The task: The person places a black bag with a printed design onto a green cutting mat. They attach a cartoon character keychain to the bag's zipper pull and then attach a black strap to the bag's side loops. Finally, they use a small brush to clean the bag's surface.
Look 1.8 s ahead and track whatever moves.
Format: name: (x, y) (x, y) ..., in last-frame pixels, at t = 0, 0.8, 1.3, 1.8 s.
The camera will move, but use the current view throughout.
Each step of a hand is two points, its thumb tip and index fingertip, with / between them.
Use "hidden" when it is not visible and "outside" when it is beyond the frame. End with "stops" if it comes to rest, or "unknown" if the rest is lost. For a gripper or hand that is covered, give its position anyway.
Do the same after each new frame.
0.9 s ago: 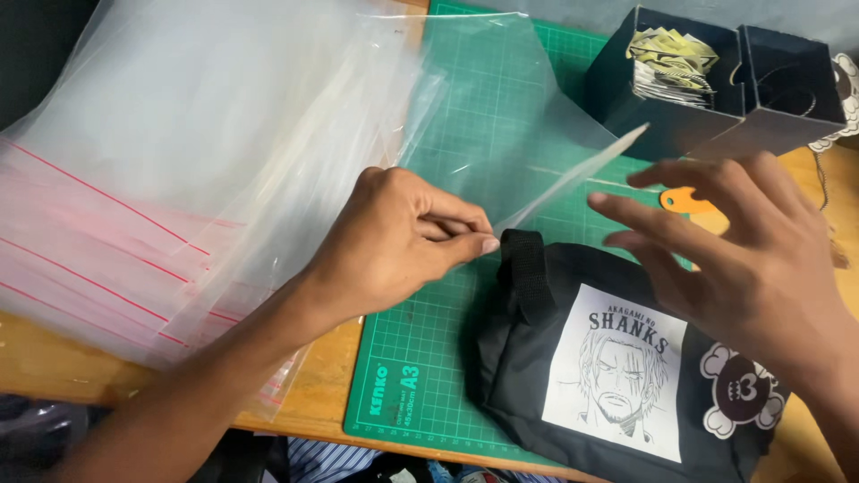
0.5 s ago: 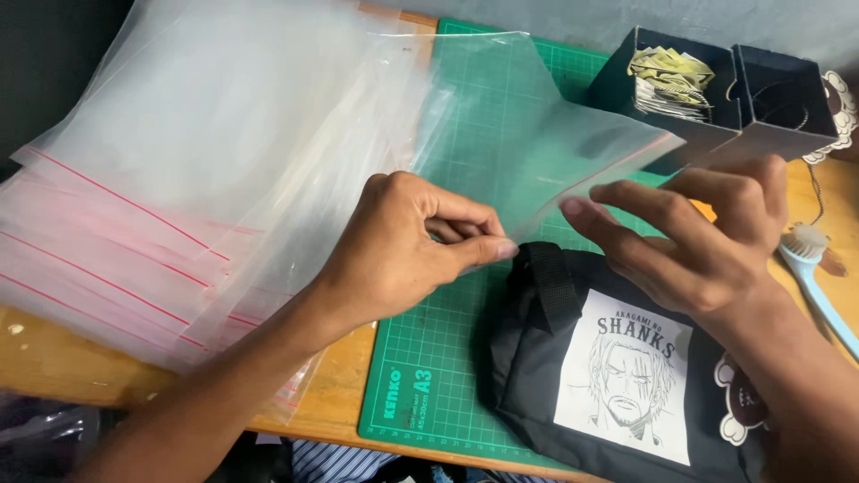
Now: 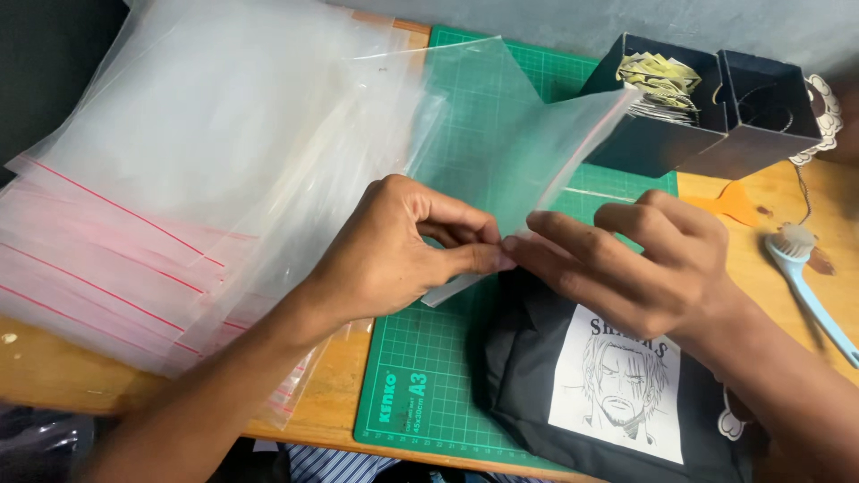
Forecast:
clear plastic zip bag: (503, 154) (506, 131) (527, 151) (504, 153)
left hand: (518, 257)/(503, 266) (408, 137)/(405, 132) (521, 226)/(465, 230) (474, 208)/(515, 192)
right hand: (535, 245)/(516, 239) (565, 272)/(556, 253) (606, 317)/(555, 284) (594, 345)/(594, 247)

